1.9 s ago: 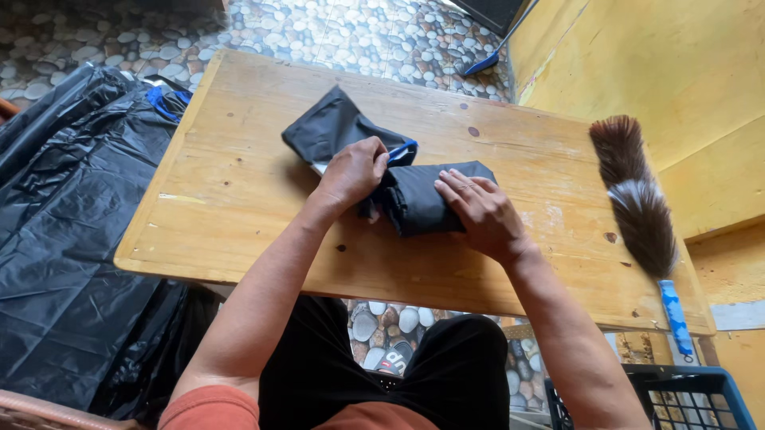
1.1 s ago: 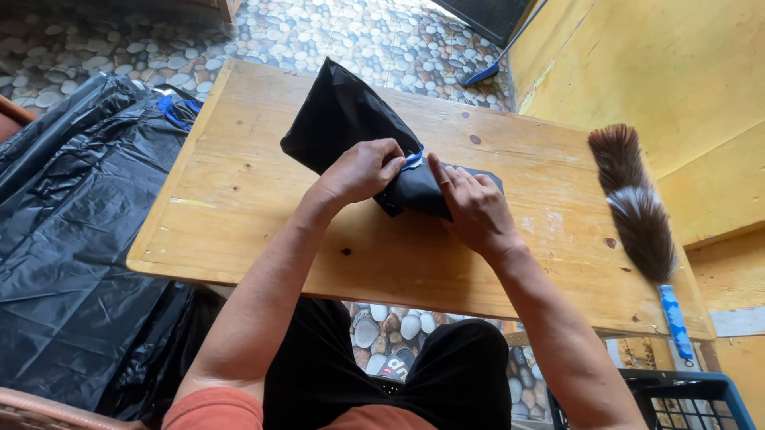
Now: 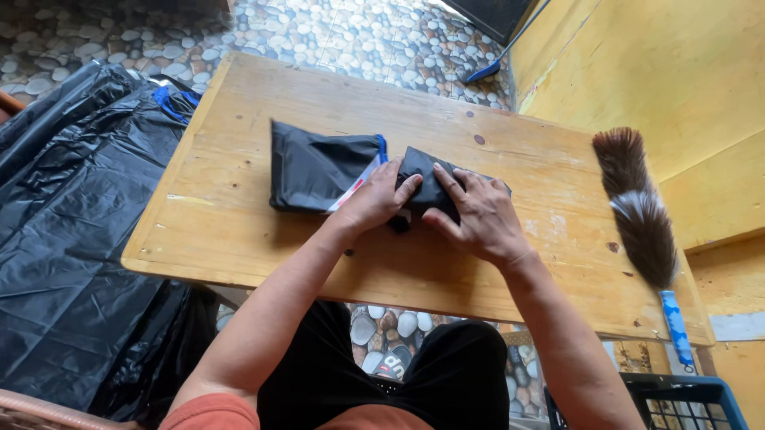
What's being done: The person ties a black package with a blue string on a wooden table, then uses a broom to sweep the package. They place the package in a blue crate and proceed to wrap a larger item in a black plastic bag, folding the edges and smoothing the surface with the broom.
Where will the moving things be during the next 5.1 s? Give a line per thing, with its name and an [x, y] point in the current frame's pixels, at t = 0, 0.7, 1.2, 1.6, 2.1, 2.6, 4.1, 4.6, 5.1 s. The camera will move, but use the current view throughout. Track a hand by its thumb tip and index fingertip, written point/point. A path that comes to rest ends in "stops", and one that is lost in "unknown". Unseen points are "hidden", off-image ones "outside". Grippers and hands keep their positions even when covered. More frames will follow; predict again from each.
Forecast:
black zip pouch with VISION label: [320, 170] [327, 157] [325, 153] [358, 141] [359, 141] [348, 166] [337, 173] [369, 154] [384, 140]
folded black fabric bundle: [442, 186] [462, 205] [476, 211] [472, 196] [464, 196] [452, 214] [449, 226] [463, 237] [463, 228]
left hand: [421, 177]/[403, 158] [407, 169]/[400, 155] [388, 177]/[379, 176] [402, 169]/[394, 172] [402, 161]/[400, 166] [403, 186]/[393, 175] [416, 162]/[408, 164] [457, 186]/[445, 177] [423, 168]/[411, 181]
right hand: [427, 214]/[435, 166] [446, 218]/[468, 181] [457, 224]/[466, 192] [450, 206]/[457, 169] [437, 200]/[462, 161] [430, 223]/[453, 185] [430, 228]/[446, 193] [436, 227]/[432, 157] [435, 216]/[444, 168]

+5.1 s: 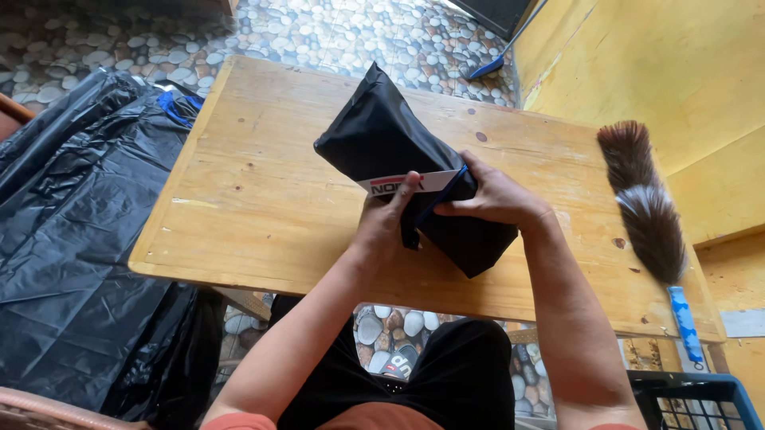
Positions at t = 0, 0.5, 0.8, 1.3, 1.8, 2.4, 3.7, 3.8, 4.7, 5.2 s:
black zip pouch with VISION label: [382, 141] [396, 142] [376, 145] [406, 152] [405, 164] [403, 169] [411, 191] [409, 193] [426, 210] [434, 208]
folded black fabric bundle: [464, 227] [465, 230] [453, 209] [469, 208] [478, 196] hidden hidden hidden hidden hidden
left hand: [421, 168]/[410, 181] [441, 181]/[421, 181] [414, 174]/[406, 175] [448, 199]/[435, 200] [435, 193]/[434, 193] [443, 194]/[441, 201] [490, 178]/[478, 156] [491, 172]/[477, 154] [492, 182]/[485, 164] [495, 177]/[487, 158]
right hand: [435, 216]/[443, 167] [448, 207]/[454, 134] [484, 201]/[497, 157] [457, 200]/[465, 180] [443, 198]/[452, 186] [444, 193]/[452, 201] [465, 203]/[477, 197] [468, 201]/[475, 193] [474, 209]/[477, 202] [483, 214]/[488, 215]

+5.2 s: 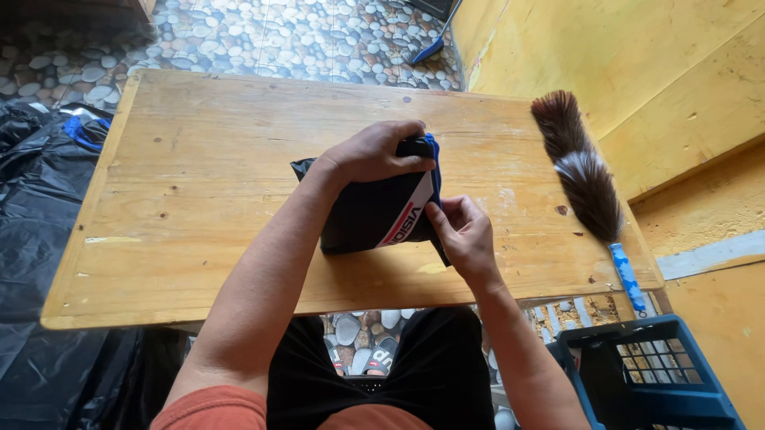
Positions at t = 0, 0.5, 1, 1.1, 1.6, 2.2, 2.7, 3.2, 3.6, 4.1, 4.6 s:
black zip pouch with VISION label: [377, 205] [392, 190] [386, 200] [390, 201] [393, 210] [389, 201] [395, 206] [390, 203] [389, 199] [371, 206] [374, 206]
left hand: [431, 165]/[422, 147] [413, 169]/[424, 126] [413, 148]/[409, 131] [417, 151]/[413, 130] [420, 162]/[421, 142] [387, 135]/[398, 126] [401, 140]/[407, 128] [383, 134]/[392, 131] [386, 126]/[388, 121] [390, 116]/[390, 120] [419, 131]/[411, 135]
right hand: [425, 204]/[431, 205] [443, 183]/[456, 179] [435, 190]/[447, 184] [436, 186]/[448, 178] [400, 127]/[401, 127] [421, 103]/[424, 118] [430, 107]/[431, 128] [436, 118]/[433, 138] [444, 139]/[441, 155] [413, 184]/[425, 163] [413, 190]/[420, 183]

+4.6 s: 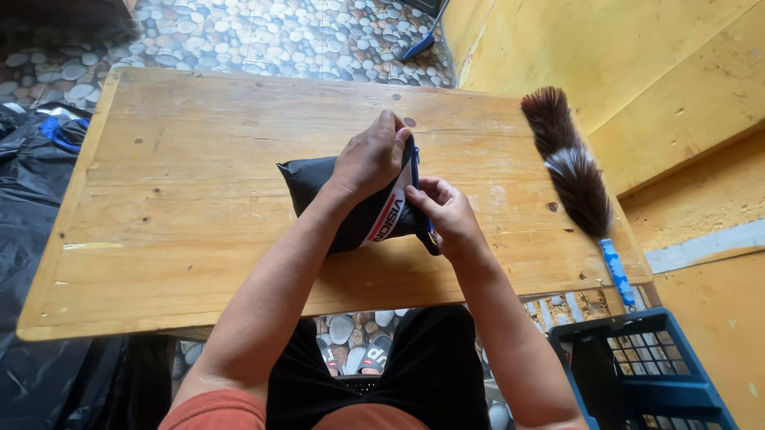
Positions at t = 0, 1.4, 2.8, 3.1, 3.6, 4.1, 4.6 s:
black zip pouch with VISION label: [365, 205] [363, 211] [359, 210] [360, 206] [371, 205] [375, 169] [372, 162]
left hand: [408, 128]/[401, 132] [406, 167]/[398, 158] [411, 162]/[409, 161] [411, 158]/[412, 155] [428, 162]/[425, 159] [342, 138]/[332, 150] [365, 154]/[339, 144]
right hand: [404, 188]/[410, 181] [408, 177]/[402, 167] [431, 215]/[425, 214] [433, 220]/[427, 218] [410, 197]/[414, 187] [409, 168]/[409, 177] [384, 183]/[403, 164]

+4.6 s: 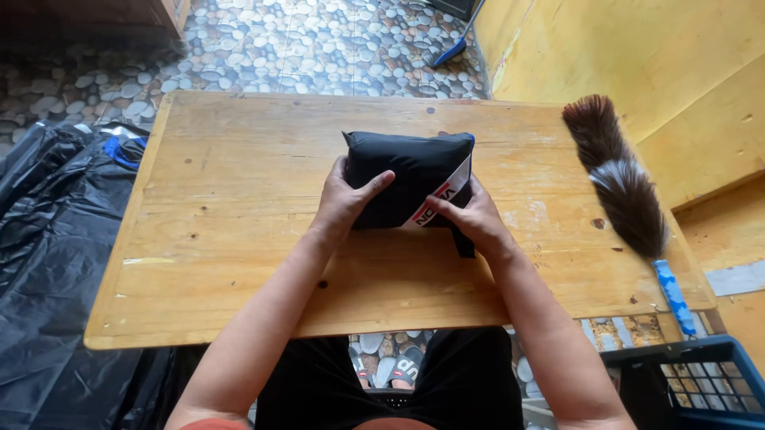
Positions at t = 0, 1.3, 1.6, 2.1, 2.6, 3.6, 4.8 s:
black zip pouch with VISION label: [409, 179] [407, 189] [402, 190] [406, 187] [406, 190] [395, 198] [397, 196]
brown feather duster with blue handle: [625, 197] [625, 197] [625, 197] [625, 197] [614, 193] [461, 217] [477, 210]
left hand: [402, 172]/[375, 161] [389, 177]/[374, 149] [395, 175]/[376, 155] [385, 173]/[344, 145] [370, 168]/[348, 162] [368, 170]/[356, 164] [370, 220]/[370, 183]
right hand: [421, 200]/[439, 180] [455, 163]/[477, 145] [425, 177]/[424, 154] [567, 201]/[600, 171] [632, 232]/[640, 238] [524, 252]/[513, 227] [530, 259]/[515, 231]

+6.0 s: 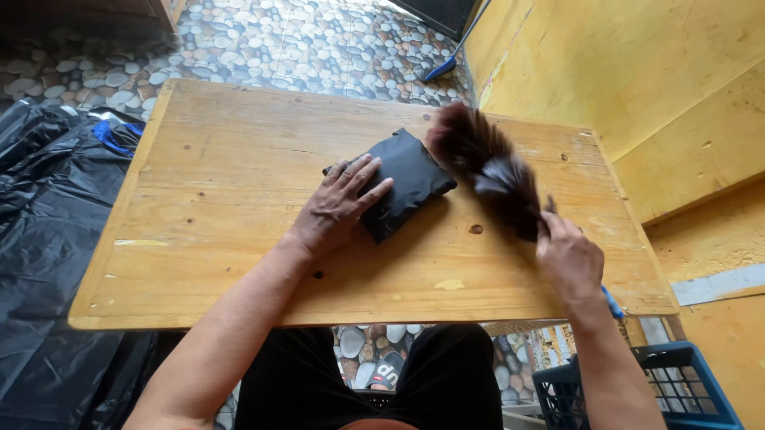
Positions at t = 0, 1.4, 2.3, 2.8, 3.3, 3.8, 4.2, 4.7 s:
black zip pouch with VISION label: [398, 182] [410, 195] [419, 202] [418, 203] [431, 200] [447, 214] [503, 242] [698, 382]
brown feather duster with blue handle: [507, 186] [538, 184] stops
left hand: [361, 213]/[392, 180] [416, 271]/[409, 290] [420, 158]/[403, 174] [404, 153]/[395, 172] [429, 176]/[404, 175] [434, 180]/[416, 195] [475, 213]/[470, 207] [660, 361]/[647, 364]
right hand: [541, 229]/[542, 213] [429, 193]/[440, 176] [436, 168]/[448, 180] [448, 168]/[451, 187] [468, 162]/[467, 180] [489, 168]/[486, 192] [536, 204]/[539, 213] [746, 358]/[738, 345]

